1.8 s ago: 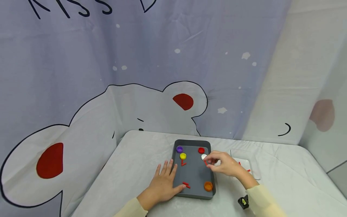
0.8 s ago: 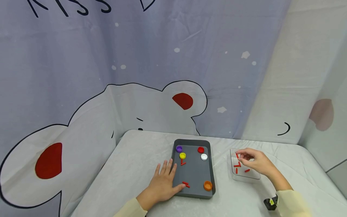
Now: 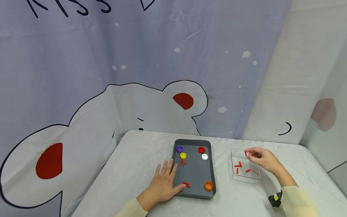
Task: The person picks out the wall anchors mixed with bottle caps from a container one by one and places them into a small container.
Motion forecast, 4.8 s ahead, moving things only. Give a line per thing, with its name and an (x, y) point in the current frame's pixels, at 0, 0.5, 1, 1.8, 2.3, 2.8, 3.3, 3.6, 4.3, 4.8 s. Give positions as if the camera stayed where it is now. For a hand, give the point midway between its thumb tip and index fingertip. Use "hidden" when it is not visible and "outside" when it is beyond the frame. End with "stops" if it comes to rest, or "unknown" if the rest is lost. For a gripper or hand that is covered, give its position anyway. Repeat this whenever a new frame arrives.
red wall anchor: (246, 153) (243, 164) stops
red wall anchor: (185, 183) (185, 183) (185, 183) (185, 183) (185, 183) (185, 183) (185, 183) (186, 184) (187, 182) (195, 172)
right hand: (243, 153) (243, 152) (223, 154) (197, 163) (186, 175) (184, 181) (183, 183) (184, 183) (185, 181) (193, 172)

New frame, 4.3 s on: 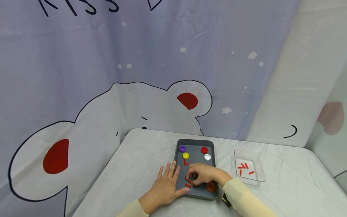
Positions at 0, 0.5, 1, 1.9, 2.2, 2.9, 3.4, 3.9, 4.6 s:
red wall anchor: (190, 181) (198, 172) (211, 165) (240, 160) (244, 161) (243, 173) stops
right hand: (188, 181) (196, 172) (208, 166) (236, 160) (241, 161) (232, 161) (208, 164) (193, 173) (186, 183)

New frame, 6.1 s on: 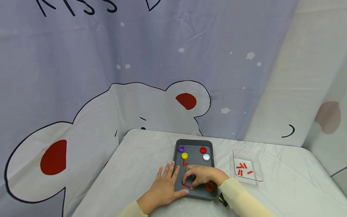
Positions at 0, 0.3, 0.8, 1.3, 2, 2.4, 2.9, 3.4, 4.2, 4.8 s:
red wall anchor: (187, 186) (187, 186) (194, 169) (227, 161) (247, 162) (245, 172) hidden hidden hidden hidden
right hand: (186, 185) (186, 185) (192, 170) (223, 161) (244, 162) (245, 160) (225, 157) (206, 157) (190, 161) (186, 165)

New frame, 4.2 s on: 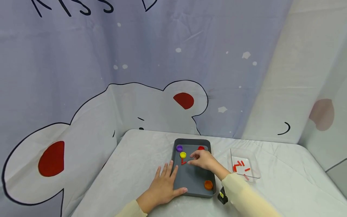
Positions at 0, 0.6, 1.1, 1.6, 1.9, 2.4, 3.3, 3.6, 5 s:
red wall anchor: (184, 163) (184, 163) (184, 163) (183, 164) (182, 164) (182, 163) (185, 166) (187, 167) (228, 153)
right hand: (188, 159) (184, 164) (182, 164) (180, 165) (180, 166) (178, 166) (183, 167) (186, 166) (225, 153)

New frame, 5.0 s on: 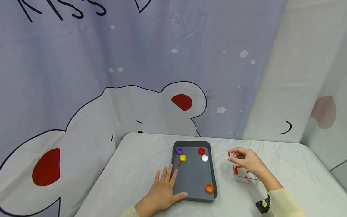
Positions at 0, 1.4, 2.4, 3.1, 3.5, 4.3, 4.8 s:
red wall anchor: (229, 155) (235, 160) hidden hidden hidden hidden hidden
right hand: (225, 155) (234, 149) (201, 149) (184, 158) (180, 163) stops

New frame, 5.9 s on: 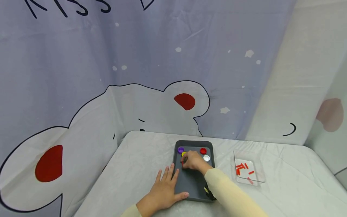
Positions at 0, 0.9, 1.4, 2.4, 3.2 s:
red wall anchor: (182, 162) (204, 154) (226, 155) (247, 163) hidden
left hand: (181, 179) (181, 180) (181, 179) (181, 179) (173, 169)
right hand: (181, 164) (202, 154) (222, 155) (243, 163) (255, 159)

